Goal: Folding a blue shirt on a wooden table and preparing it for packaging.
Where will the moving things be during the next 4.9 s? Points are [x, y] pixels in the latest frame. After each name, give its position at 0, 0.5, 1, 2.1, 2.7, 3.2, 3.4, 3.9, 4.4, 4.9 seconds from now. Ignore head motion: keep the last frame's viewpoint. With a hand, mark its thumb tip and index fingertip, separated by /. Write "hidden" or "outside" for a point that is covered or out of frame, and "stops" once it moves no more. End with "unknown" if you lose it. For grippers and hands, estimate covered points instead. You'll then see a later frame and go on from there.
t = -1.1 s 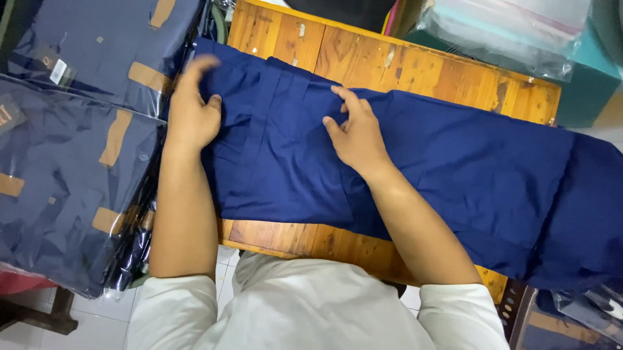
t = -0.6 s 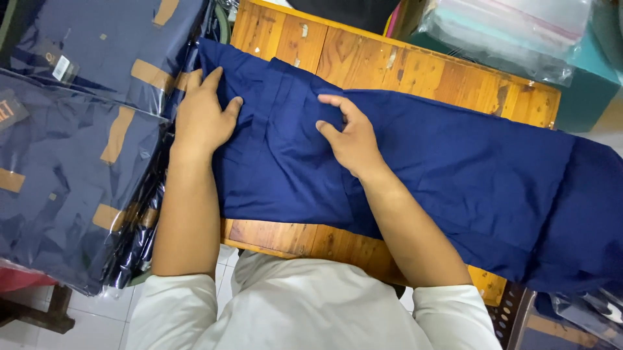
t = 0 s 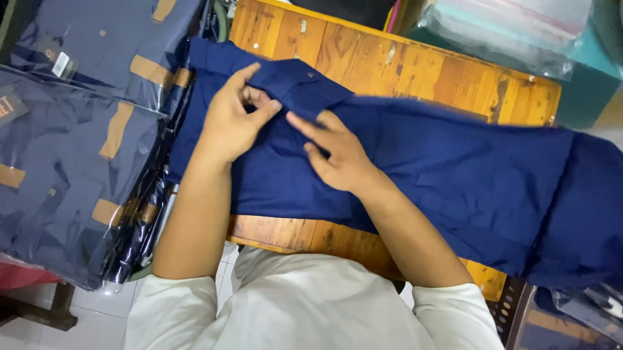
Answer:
left hand: [277, 107]/[259, 68] [305, 219]/[303, 210] [353, 203]/[349, 169] [336, 200]/[340, 186] [313, 99]/[306, 65] [281, 68]/[269, 47] [270, 63]/[271, 59] [263, 55]/[266, 39] [308, 119]/[286, 64] [257, 83]/[230, 47]
right hand: [305, 146]/[292, 120] [374, 190]/[364, 161] [395, 198]/[401, 177] [399, 183]/[389, 156] [360, 198]/[356, 166] [411, 90]/[413, 79] [395, 98]/[403, 100] [396, 91]/[416, 90] [369, 141]/[385, 101] [364, 146]/[388, 99]

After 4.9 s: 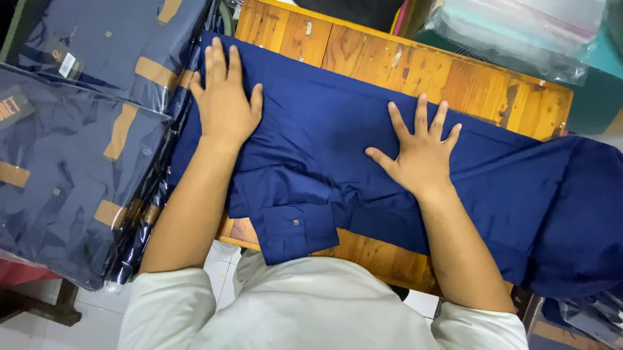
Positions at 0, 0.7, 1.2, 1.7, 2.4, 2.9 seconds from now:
blue shirt: [391, 167] [417, 174] [399, 172] [409, 174] [419, 178] [422, 174]
left hand: [260, 84]/[234, 47] [344, 153]/[344, 105] [311, 152]/[308, 98] [301, 145]/[295, 92] [323, 145]/[305, 92] [407, 220]/[425, 163]
right hand: [368, 150]/[392, 102] [388, 193]/[417, 142] [414, 211]/[441, 174] [521, 248]/[518, 227] [568, 277]/[572, 262] [526, 270]/[542, 255]

